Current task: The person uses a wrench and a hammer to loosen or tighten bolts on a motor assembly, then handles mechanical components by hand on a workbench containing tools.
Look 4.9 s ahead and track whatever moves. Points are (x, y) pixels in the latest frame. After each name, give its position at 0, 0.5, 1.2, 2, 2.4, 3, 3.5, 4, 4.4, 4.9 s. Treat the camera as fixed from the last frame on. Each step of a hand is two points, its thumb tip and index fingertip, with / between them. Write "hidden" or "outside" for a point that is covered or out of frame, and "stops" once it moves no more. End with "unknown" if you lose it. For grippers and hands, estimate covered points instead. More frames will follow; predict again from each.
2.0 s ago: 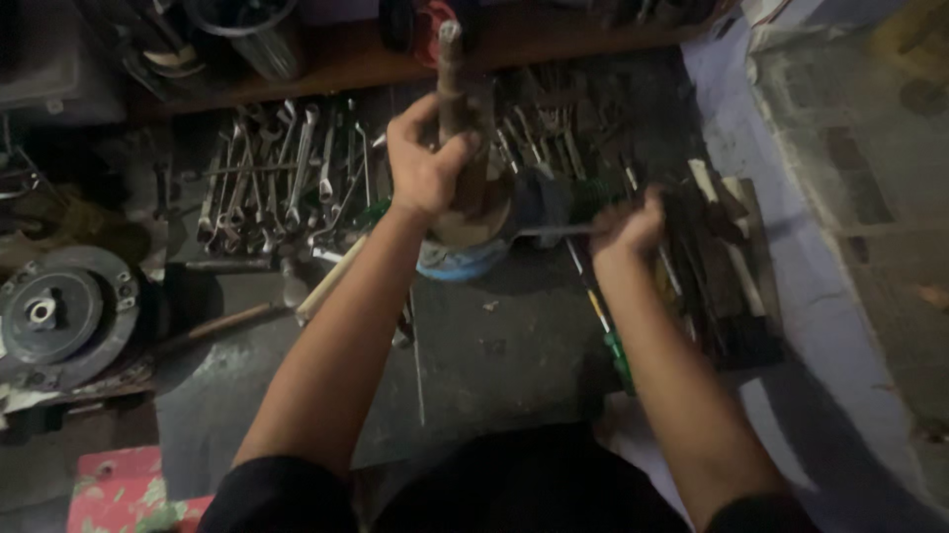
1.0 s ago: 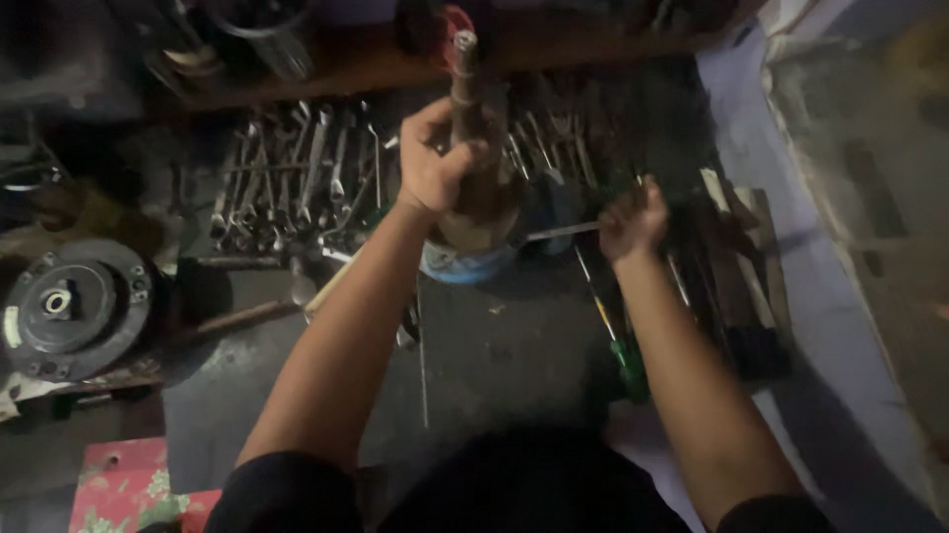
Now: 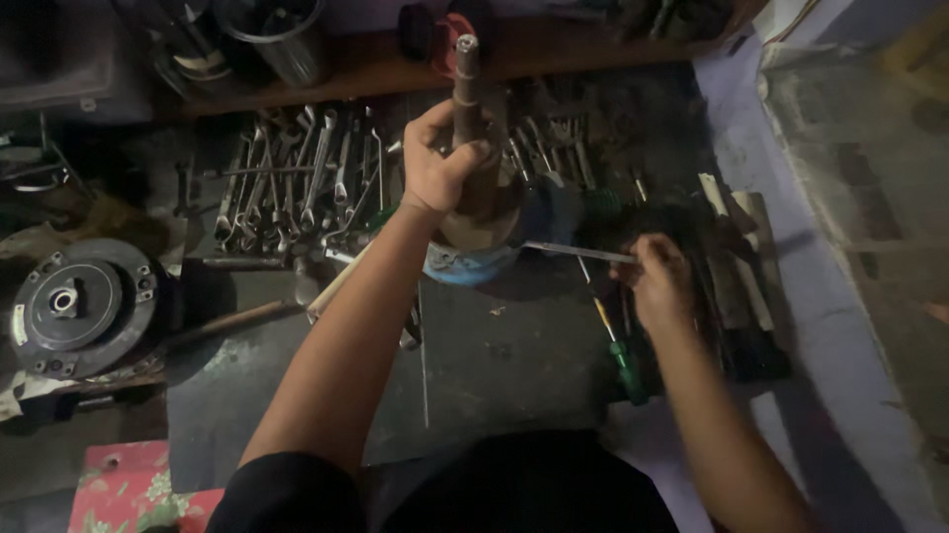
silver ring wrench: (596, 255) (597, 262) (588, 248) (537, 310) (542, 303) (684, 145) (614, 199) (575, 274) (557, 237) (408, 298)
left hand: (479, 150)/(485, 119) (481, 155)/(487, 127) (478, 157)/(484, 125) (477, 152)/(482, 124) (477, 153)/(483, 124) (481, 150)/(485, 119) (478, 153)/(482, 121) (476, 147)/(477, 113) (515, 289)/(495, 242) (411, 295)/(423, 300)
right hand: (651, 243)/(642, 252) (597, 267)/(616, 262) (588, 248)/(613, 242) (540, 307)/(528, 319) (547, 303)/(533, 320) (696, 153)/(664, 186) (629, 208)/(602, 239) (577, 268)/(559, 294) (548, 250)/(526, 248) (460, 10)/(457, 65)

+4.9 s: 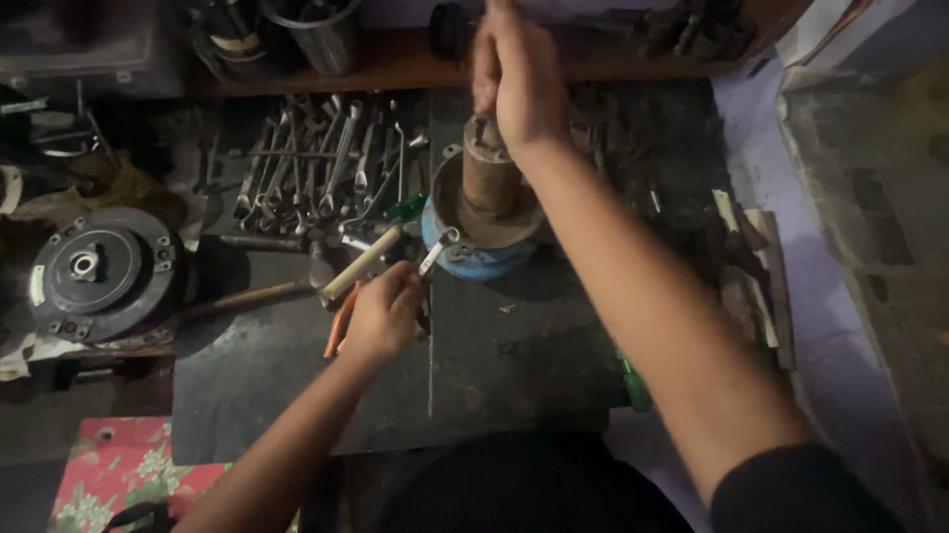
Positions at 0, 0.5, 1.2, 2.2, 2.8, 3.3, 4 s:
silver ring wrench: (412, 281) (377, 269) (408, 218) (401, 220) (402, 225) (389, 221) (388, 232)
left hand: (416, 278)/(427, 285) (414, 262)/(397, 263) (431, 231)/(409, 229) (427, 236)/(407, 231) (429, 235)/(411, 232) (432, 243)/(405, 230) (437, 251)/(412, 234)
right hand: (502, 1)/(491, 54) (511, 20)/(505, 73) (501, 26)/(499, 95) (513, 5)/(503, 71) (514, 11)/(506, 77) (511, 4)/(507, 67) (517, 5)/(502, 68)

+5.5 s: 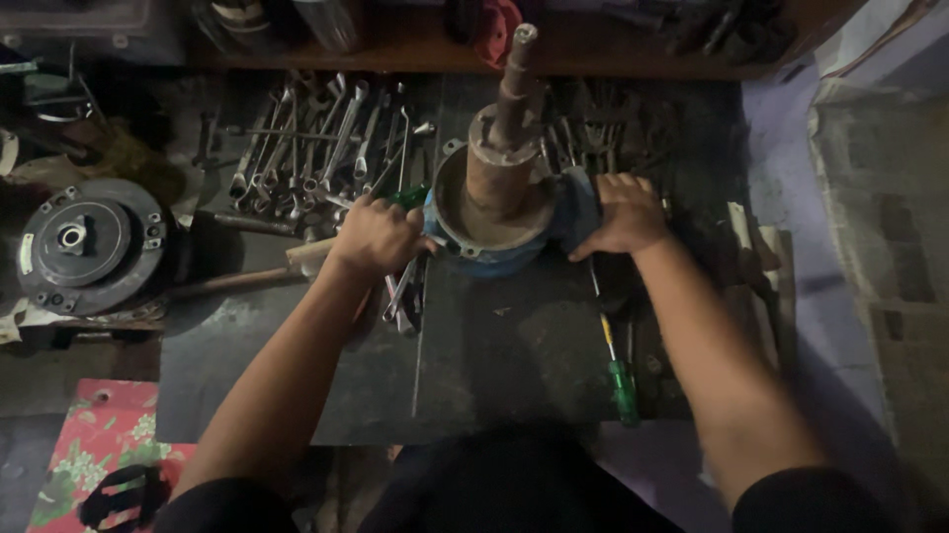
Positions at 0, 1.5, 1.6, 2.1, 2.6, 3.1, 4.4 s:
left hand: (438, 245)/(410, 219) (436, 246)/(404, 222) (438, 244)/(406, 221) (408, 239)/(395, 239) (412, 238)/(407, 240) (417, 229)/(408, 230) (441, 242)/(401, 245)

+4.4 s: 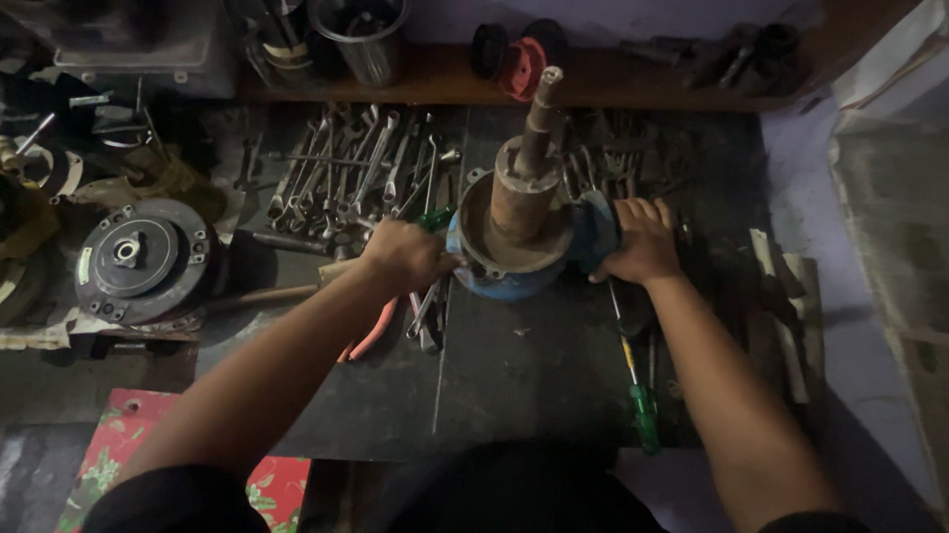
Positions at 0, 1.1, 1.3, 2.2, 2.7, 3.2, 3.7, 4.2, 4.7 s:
silver ring wrench: (418, 246) (416, 244) (406, 251) hidden hidden hidden (435, 347) (451, 351) (495, 355)
left hand: (463, 264)/(425, 267) (465, 264)/(423, 255) (459, 254)/(435, 222) (582, 161)/(551, 129) (560, 141)/(534, 123) (562, 145)/(544, 135) (564, 152)/(546, 145) stops
right hand: (593, 276)/(615, 200) (375, 343)/(366, 309) (346, 266)/(357, 238) (378, 266)/(380, 254) (410, 295)/(408, 290) (439, 289)/(434, 283) (466, 296)/(445, 301) (475, 296)/(457, 303) (485, 295)/(473, 317)

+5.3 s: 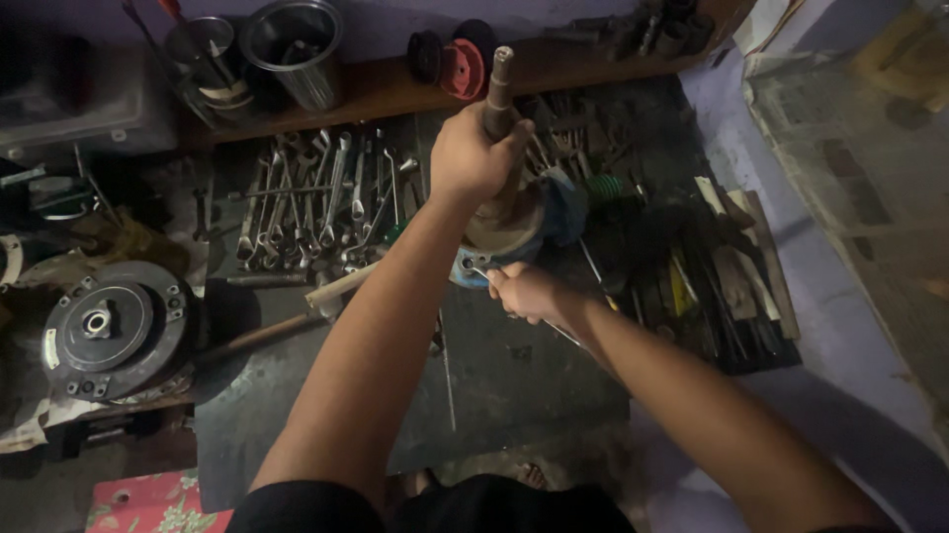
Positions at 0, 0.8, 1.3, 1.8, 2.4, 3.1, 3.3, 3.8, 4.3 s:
left hand: (529, 126)/(510, 128) (528, 127)/(510, 126) (530, 126)/(515, 127) (528, 203)/(484, 117) (467, 273)/(470, 226) (463, 263)/(432, 223) (467, 265)/(422, 220) (455, 237)/(435, 181) (532, 208)/(472, 172)
right hand: (491, 271)/(497, 299) (513, 288)/(520, 312) (500, 277)/(513, 310) (502, 284)/(511, 296) (548, 315)/(549, 309) (542, 316)/(549, 316) (543, 316)/(549, 320) (541, 322)/(547, 319) (542, 328)/(557, 322)

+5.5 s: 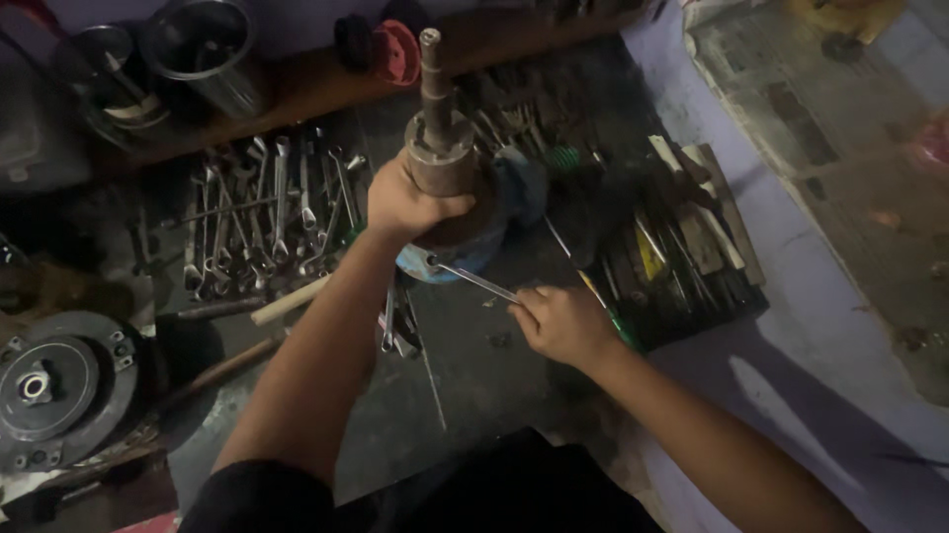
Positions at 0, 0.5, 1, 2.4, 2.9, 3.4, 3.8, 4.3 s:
silver ring wrench: (501, 293) (502, 288) (507, 288) (514, 318) (500, 288) (487, 315) (477, 324) (475, 329)
left hand: (472, 199)/(449, 154) (468, 200)/(449, 155) (469, 204)/(447, 160) (477, 192)/(447, 131) (474, 182)/(439, 118) (477, 186)/(444, 130) (473, 205)/(442, 149) (471, 207)/(436, 160)
right hand: (513, 308)/(524, 303) (517, 310)/(524, 296) (523, 311)/(531, 297) (534, 325)/(537, 323) (519, 301)/(517, 319) (494, 335)/(479, 341) (485, 342)/(479, 360) (485, 341)/(479, 365)

